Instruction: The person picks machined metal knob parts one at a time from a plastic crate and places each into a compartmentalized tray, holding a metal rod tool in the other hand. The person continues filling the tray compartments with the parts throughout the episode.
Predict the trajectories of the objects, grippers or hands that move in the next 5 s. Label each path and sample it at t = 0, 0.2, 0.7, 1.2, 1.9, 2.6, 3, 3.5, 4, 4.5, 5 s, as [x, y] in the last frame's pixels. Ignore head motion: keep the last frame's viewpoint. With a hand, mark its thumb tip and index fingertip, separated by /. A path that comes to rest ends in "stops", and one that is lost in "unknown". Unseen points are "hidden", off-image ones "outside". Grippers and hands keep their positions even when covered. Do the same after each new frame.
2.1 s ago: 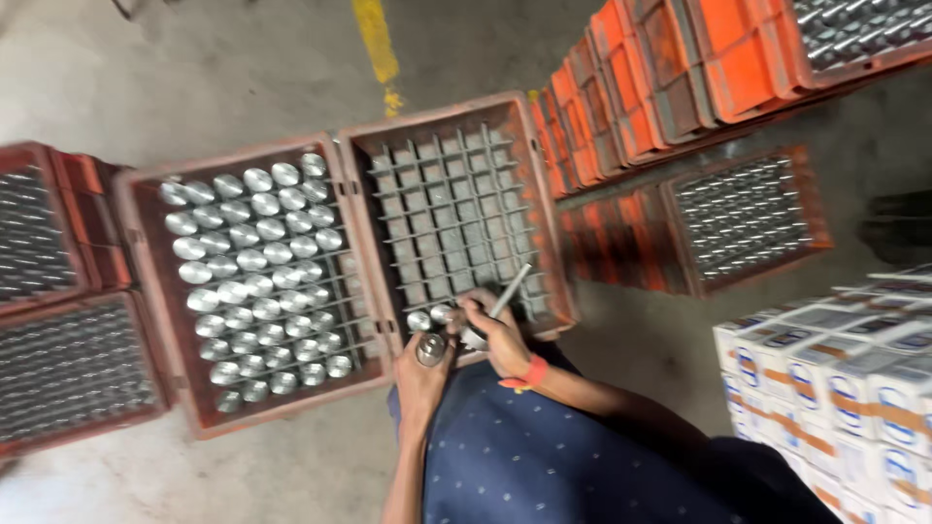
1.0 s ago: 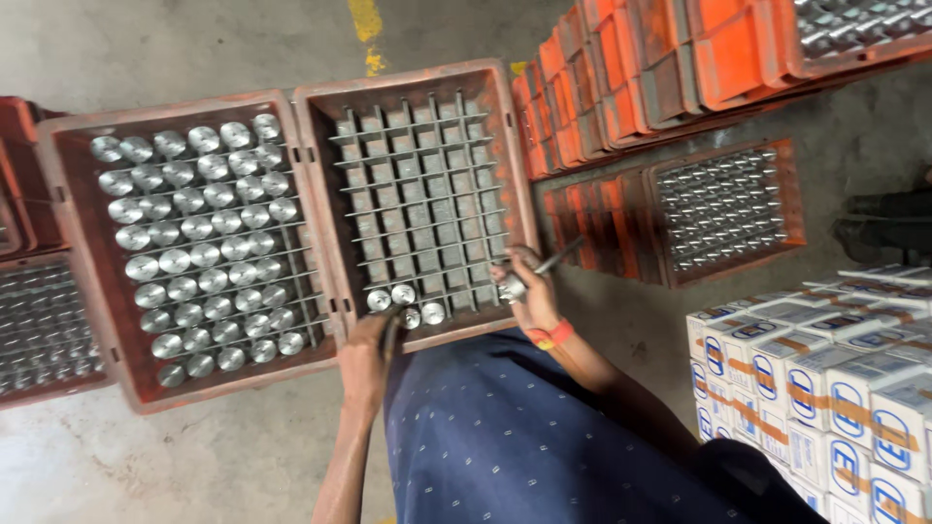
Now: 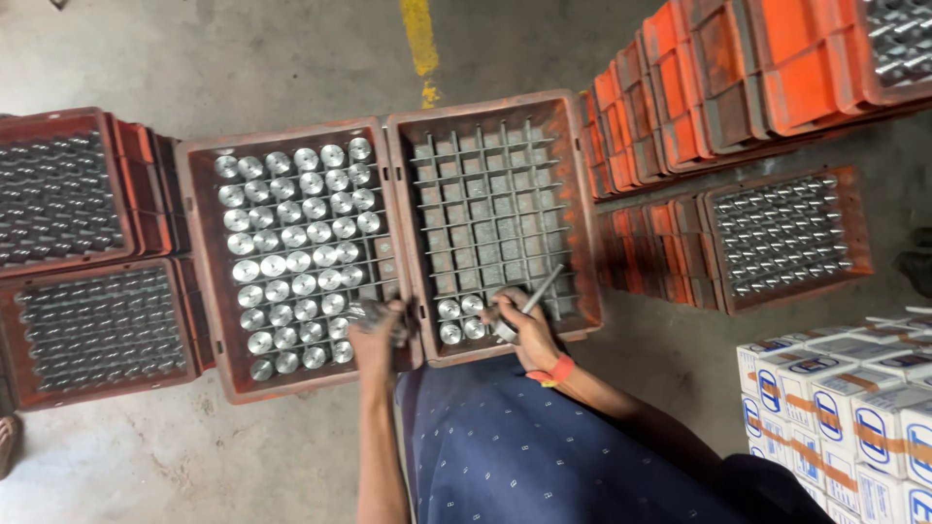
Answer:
metal rod tool with round head: [529, 304] [527, 298] [558, 284] [588, 303] [532, 309] [539, 307] [582, 273] [589, 299] [534, 308] [537, 299] [566, 302]
machined metal knob part: [373, 313] [468, 338] [519, 332] [493, 297] stops
machined metal knob part: [364, 321] [364, 321] [364, 321] [364, 321] [333, 338] [509, 345] [519, 325] [520, 315] stops
machined metal knob part: [367, 346] [367, 346] [367, 346] [367, 346] [367, 346] [367, 346] [367, 346] [367, 346] [358, 345] [456, 331] [540, 332]
left hand: [398, 306]/[393, 305] [484, 336]/[467, 325] [531, 347]/[508, 320] [429, 336]/[425, 320] [341, 345]/[319, 326] [520, 351]/[502, 326] [516, 342]/[503, 311] [401, 342]/[393, 331] [372, 352]/[341, 334] [478, 325]/[460, 327] [547, 344]/[529, 303]
right hand: [501, 298]/[494, 297] [494, 293]/[493, 286] [526, 276]/[522, 268] [588, 274]/[577, 271] [504, 297]/[491, 310] [505, 304]/[501, 298] [548, 257]/[546, 248] [586, 269]/[572, 274] [514, 290]/[502, 303] [512, 286]/[500, 288] [540, 292]/[530, 297]

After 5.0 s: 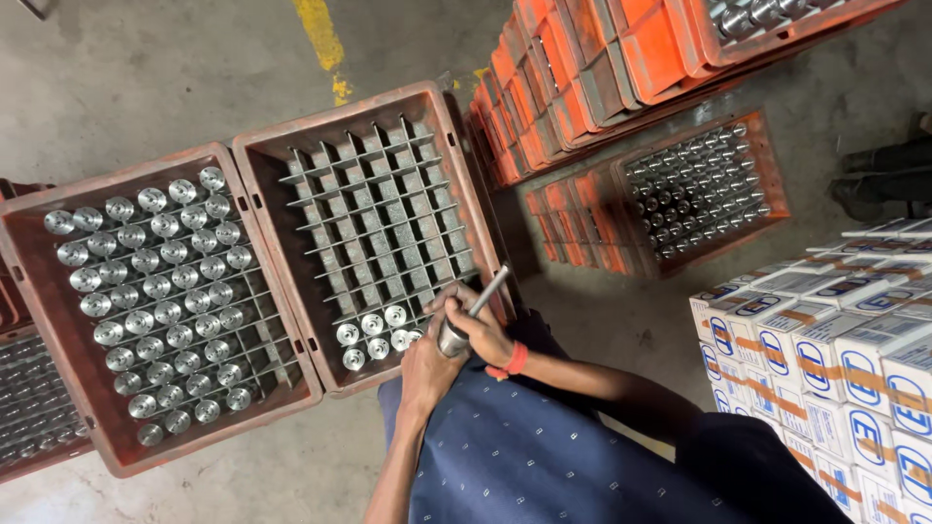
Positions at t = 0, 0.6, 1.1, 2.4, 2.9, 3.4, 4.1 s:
metal rod tool with round head: [476, 306] [524, 291] [504, 309] [479, 294] [513, 257] [520, 281] [473, 301]
machined metal knob part: [451, 342] [422, 311] [417, 302] stops
machined metal knob part: [230, 317] [230, 317] [230, 317] [448, 345] [451, 323] [450, 313] [450, 313]
machined metal knob part: [220, 293] [220, 293] [220, 293] [220, 293] [220, 293] [220, 293] [209, 335]
left hand: [470, 349]/[447, 309] [412, 337]/[411, 319] [279, 339]/[261, 334] [464, 344]/[445, 314] [466, 335]/[441, 310] [304, 323]/[292, 311] [237, 324]/[193, 316]
right hand: [447, 300]/[439, 307] [508, 271]/[495, 275] [487, 284]/[472, 287] [455, 287]/[441, 294] [489, 242]/[475, 251] [501, 259]/[484, 265] [450, 278]/[436, 285]

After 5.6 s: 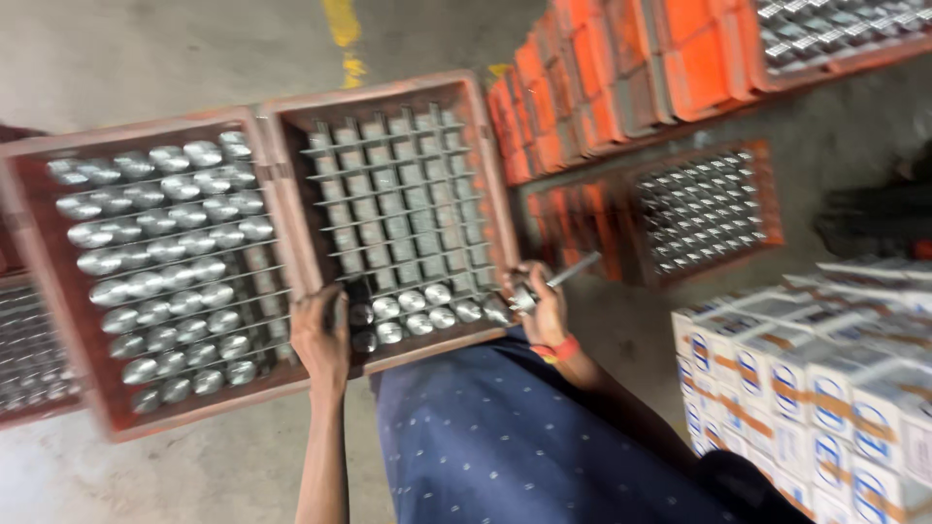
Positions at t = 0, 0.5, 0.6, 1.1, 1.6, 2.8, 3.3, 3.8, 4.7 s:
metal rod tool with round head: [550, 282] [515, 283] [511, 287] [453, 289] [487, 284] [557, 283] [506, 295] [460, 288] [555, 260]
machined metal knob part: [255, 229] [260, 223] [253, 233] [378, 323] [456, 331] [457, 284] stops
machined metal knob part: [224, 236] [224, 236] [224, 236] [224, 236] [224, 236] [224, 236] [217, 238] [387, 320] [478, 282]
left hand: [343, 294]/[337, 284] [291, 214]/[251, 190] [282, 226]/[241, 202] [401, 314]/[385, 306] [473, 338]/[448, 310] [331, 261]/[323, 257] [245, 234]/[202, 215] [411, 313]/[396, 305] [475, 317]/[484, 289]
right hand: [537, 260]/[520, 265] [498, 259]/[484, 262] [493, 265]/[478, 268] [432, 272]/[418, 281] [466, 270]/[455, 279] [543, 259]/[527, 262] [492, 270]/[476, 275] [438, 275]/[425, 284] [545, 233]/[527, 237]

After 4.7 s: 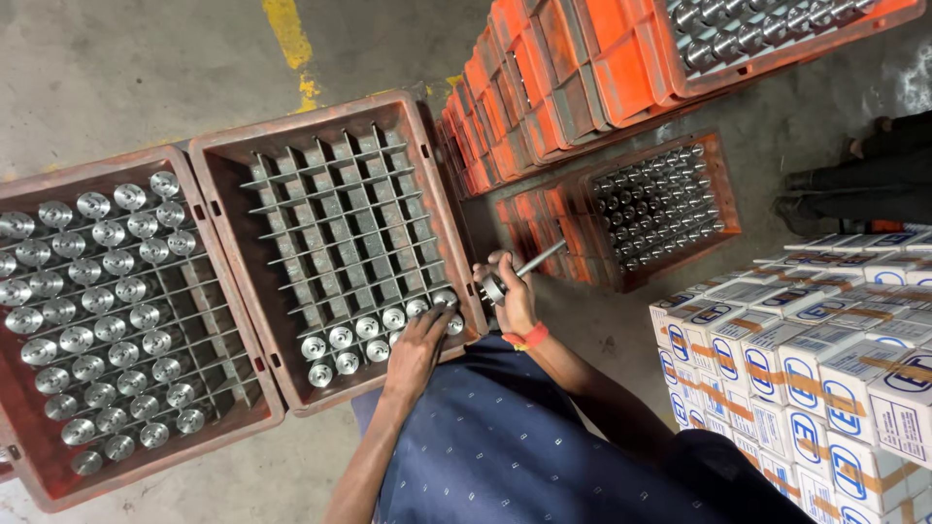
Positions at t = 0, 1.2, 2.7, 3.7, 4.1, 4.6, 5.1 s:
metal rod tool with round head: [518, 272] [537, 195] [422, 325] [470, 306] [448, 312] [452, 310] [430, 304]
machined metal knob part: [182, 243] [182, 243] [397, 363] [298, 326] stops
machined metal knob part: [154, 250] [154, 250] [154, 250] [154, 250] [155, 242] [250, 333] [390, 357]
left hand: [445, 336]/[451, 307] [61, 381]/[13, 377] [422, 363]/[403, 333] [194, 237]/[150, 217] [202, 218]/[139, 204] [281, 310]/[274, 307] [412, 352]/[396, 341]
right hand: [506, 246]/[488, 251] [529, 156]/[494, 161] [391, 320]/[379, 328] [449, 279]/[437, 277] [424, 288]/[411, 288] [427, 295]/[414, 299] [403, 294]/[393, 301]

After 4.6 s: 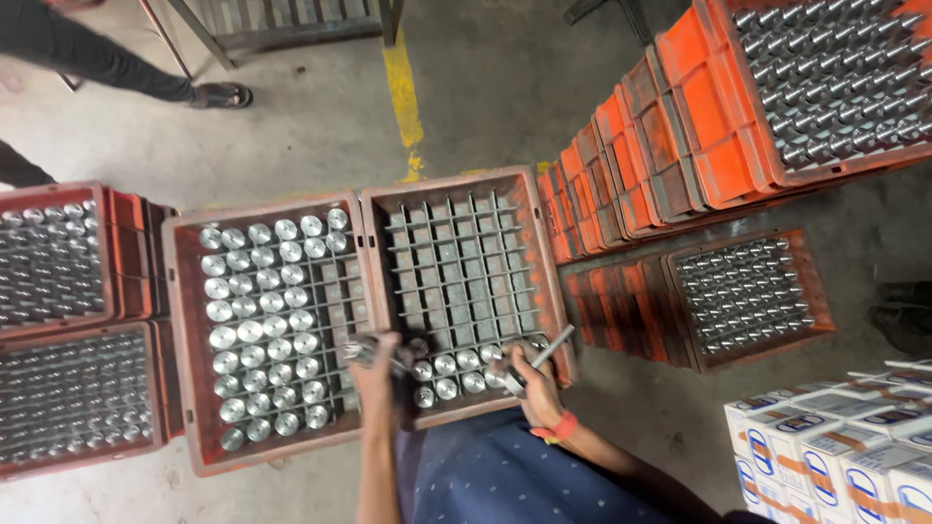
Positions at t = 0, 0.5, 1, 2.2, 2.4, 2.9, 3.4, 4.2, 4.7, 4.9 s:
metal rod tool with round head: [536, 362] [521, 352] [517, 351] [572, 389] [550, 377] [514, 363] [568, 332] [571, 373] [542, 379] [516, 362]
machined metal knob part: [373, 351] [480, 394] [490, 390] [441, 344] stops
machined metal knob part: [315, 247] [315, 247] [315, 247] [299, 262] [324, 328] [483, 402] [466, 371] [464, 338] stops
machined metal knob part: [335, 242] [335, 242] [335, 242] [335, 242] [335, 242] [335, 242] [335, 242] [337, 243] [332, 313] [425, 363]
left hand: [392, 338]/[385, 336] [495, 397]/[482, 384] [503, 406]/[485, 385] [324, 260]/[287, 242] [319, 339]/[318, 304] [501, 410]/[483, 385] [479, 379]/[456, 353] [355, 232]/[318, 216] [329, 319]/[332, 288] [451, 358]/[440, 360]
right hand: [515, 345]/[501, 347] [498, 338]/[487, 344] [493, 339]/[484, 344] [557, 360]/[542, 356] [533, 354]/[518, 353] [481, 357]/[477, 352] [538, 314]/[535, 305] [546, 350]/[542, 340] [515, 362]/[510, 352] [485, 350]/[482, 343]

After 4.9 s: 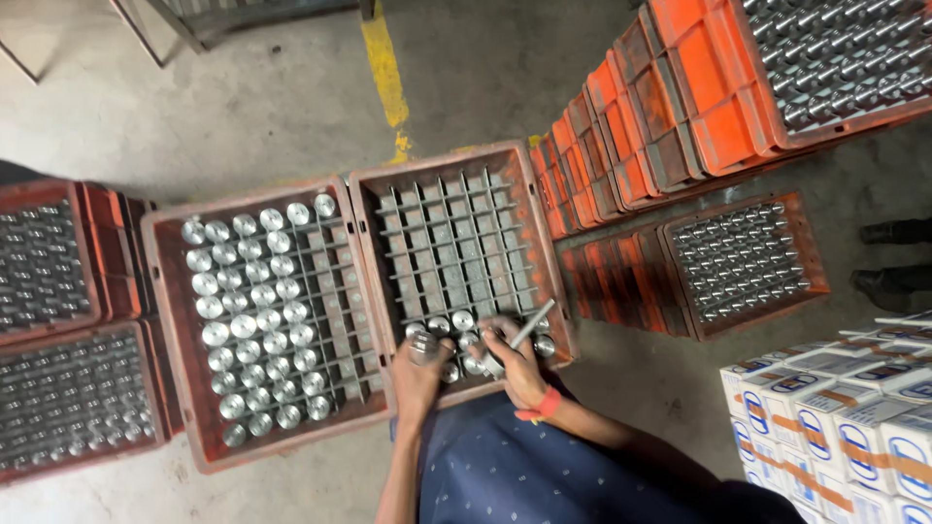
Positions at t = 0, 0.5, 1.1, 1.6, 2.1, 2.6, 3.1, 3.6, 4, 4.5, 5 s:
metal rod tool with round head: [515, 341] [521, 339] [578, 326] [577, 348] [572, 372] [508, 336] [527, 336] [577, 330] [571, 344] [567, 340] [563, 337]
machined metal knob part: [424, 346] [501, 376] [481, 319] stops
machined metal knob part: [323, 205] [323, 205] [323, 205] [323, 205] [297, 239] [469, 384] [499, 375] [502, 322] [503, 321] [511, 312] [504, 311]
machined metal knob part: [297, 213] [297, 213] [297, 213] [297, 213] [297, 213] [297, 213] [297, 213] [297, 213] [297, 213] [303, 215] [394, 313]
left hand: [451, 340]/[439, 342] [518, 387]/[496, 368] [465, 361]/[469, 329] [336, 212]/[307, 188] [320, 240]/[289, 216] [482, 387]/[467, 375] [516, 388]/[495, 354] [496, 356]/[502, 324] [333, 248]/[316, 239] [335, 202]/[287, 181] [417, 314]/[400, 311]
right hand: [484, 330]/[480, 323] [489, 339]/[482, 334] [551, 307]/[547, 298] [550, 330]/[543, 318] [544, 347]/[539, 336] [476, 330]/[472, 324] [494, 330]/[489, 325] [550, 309]/[545, 300] [546, 322]/[535, 317] [508, 331]/[496, 303] [536, 319]/[531, 310]

